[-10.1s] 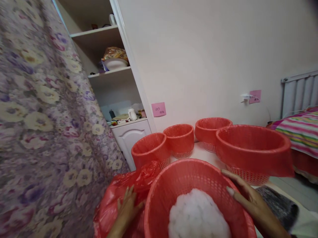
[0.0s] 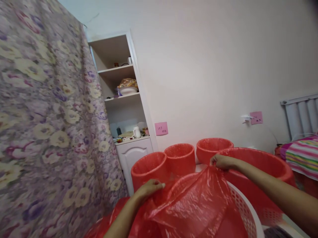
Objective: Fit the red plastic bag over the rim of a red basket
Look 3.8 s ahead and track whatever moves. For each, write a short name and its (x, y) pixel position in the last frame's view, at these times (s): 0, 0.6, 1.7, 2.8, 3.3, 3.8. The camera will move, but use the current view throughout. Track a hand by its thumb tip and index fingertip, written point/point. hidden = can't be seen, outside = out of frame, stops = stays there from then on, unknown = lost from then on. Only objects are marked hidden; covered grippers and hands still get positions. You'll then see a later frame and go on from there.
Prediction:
red plastic bag: (196, 208) (194, 198) (200, 199) (205, 197) (206, 201) (205, 200)
right hand: (208, 166)/(213, 169) (218, 151)/(217, 151) (251, 149)/(250, 147) (221, 154)/(223, 156) (230, 163)/(232, 167) (213, 156)/(215, 157)

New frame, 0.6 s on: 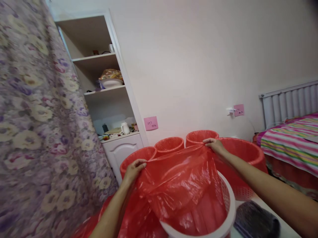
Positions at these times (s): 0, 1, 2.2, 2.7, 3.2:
red plastic bag: (181, 188) (185, 189) (190, 187) (191, 191) (190, 189)
left hand: (147, 164)/(145, 163) (121, 176)/(120, 174) (150, 164)/(153, 160) (165, 175)/(160, 174) (174, 169)/(172, 163)
right hand: (204, 143)/(203, 143) (232, 140)/(231, 137) (205, 145)/(207, 148) (213, 154)/(214, 157) (198, 148)/(200, 149)

